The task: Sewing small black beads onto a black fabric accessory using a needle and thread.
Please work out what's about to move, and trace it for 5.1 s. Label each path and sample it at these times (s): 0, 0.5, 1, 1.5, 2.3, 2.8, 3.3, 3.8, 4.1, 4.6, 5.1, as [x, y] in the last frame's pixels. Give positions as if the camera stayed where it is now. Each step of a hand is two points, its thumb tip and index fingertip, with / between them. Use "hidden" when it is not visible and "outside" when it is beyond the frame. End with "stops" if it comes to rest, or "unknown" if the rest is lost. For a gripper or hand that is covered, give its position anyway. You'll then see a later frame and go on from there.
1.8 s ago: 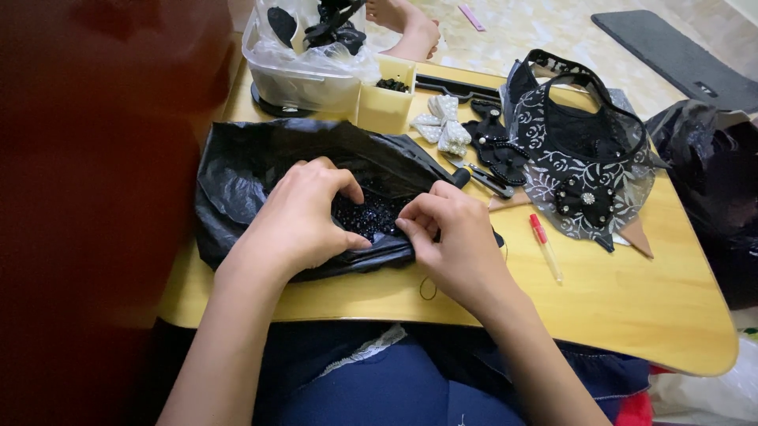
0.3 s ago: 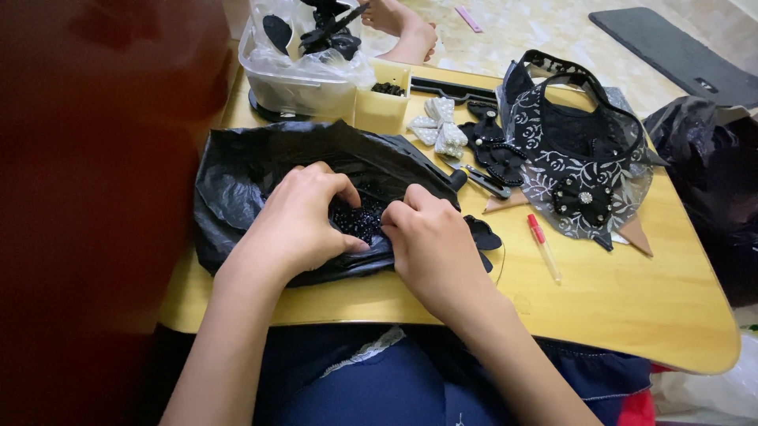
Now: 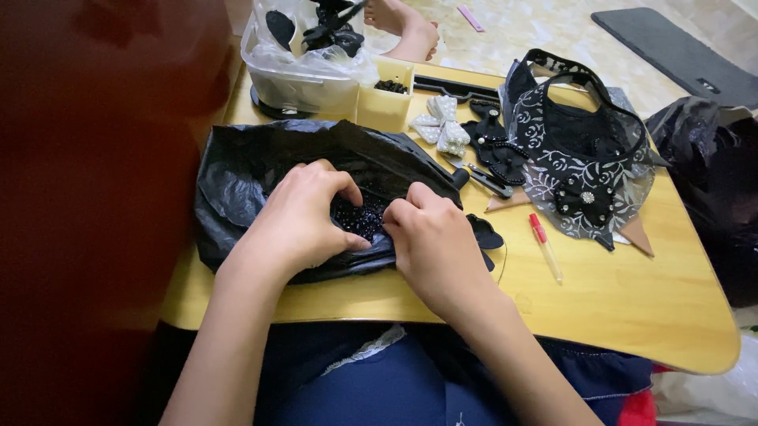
sewing needle with black thread: hidden [384, 226] [382, 215] [389, 216] [392, 196] [384, 172] [396, 186] [397, 186] [401, 186] [433, 204] [413, 180]
small black fabric piece: [483, 235] [487, 234] [495, 239] hidden hidden hidden hidden hidden hidden hidden [474, 261]
left hand: [356, 250]/[356, 208] [354, 250]/[354, 208] [362, 252]/[359, 209] [361, 253]/[353, 208] [342, 234]/[315, 198] [361, 229]/[353, 206] [317, 222]/[328, 225] [357, 204]/[358, 204] [363, 201]/[355, 206] [384, 169]/[377, 165] [385, 168]/[380, 169]
right hand: [393, 225]/[388, 227] [398, 225]/[390, 224] [404, 225]/[389, 222] [402, 225]/[399, 221] [405, 206]/[405, 202] [392, 177]/[394, 174] [405, 190]/[409, 187] [409, 195]/[409, 189] [412, 194]/[414, 188] [443, 213]/[442, 208] [420, 183]/[421, 179]

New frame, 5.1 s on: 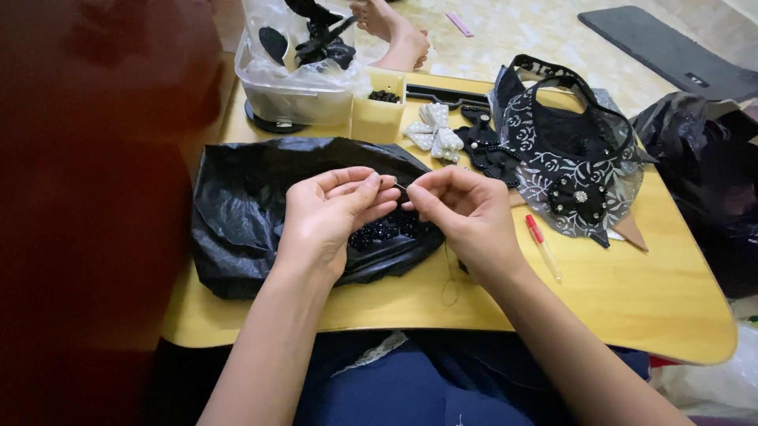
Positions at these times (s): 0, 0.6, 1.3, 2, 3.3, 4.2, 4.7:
sewing needle with black thread: [402, 187] [421, 195] [420, 193] [400, 198] [406, 192] stops
small black bead: [383, 180] [416, 195] [410, 190] hidden hidden hidden hidden
small black fabric piece: [464, 265] [488, 264] [488, 264] [503, 230] [509, 246] stops
left hand: [374, 175]/[369, 177] [400, 184]/[393, 182] [401, 182]/[399, 180] [330, 202]/[334, 187] [386, 182]/[371, 179] [391, 179]/[380, 180] [392, 180]/[383, 181]
right hand: [409, 190]/[409, 186] [429, 200]/[428, 192] [427, 198]/[426, 193] [408, 200]/[406, 197] stops

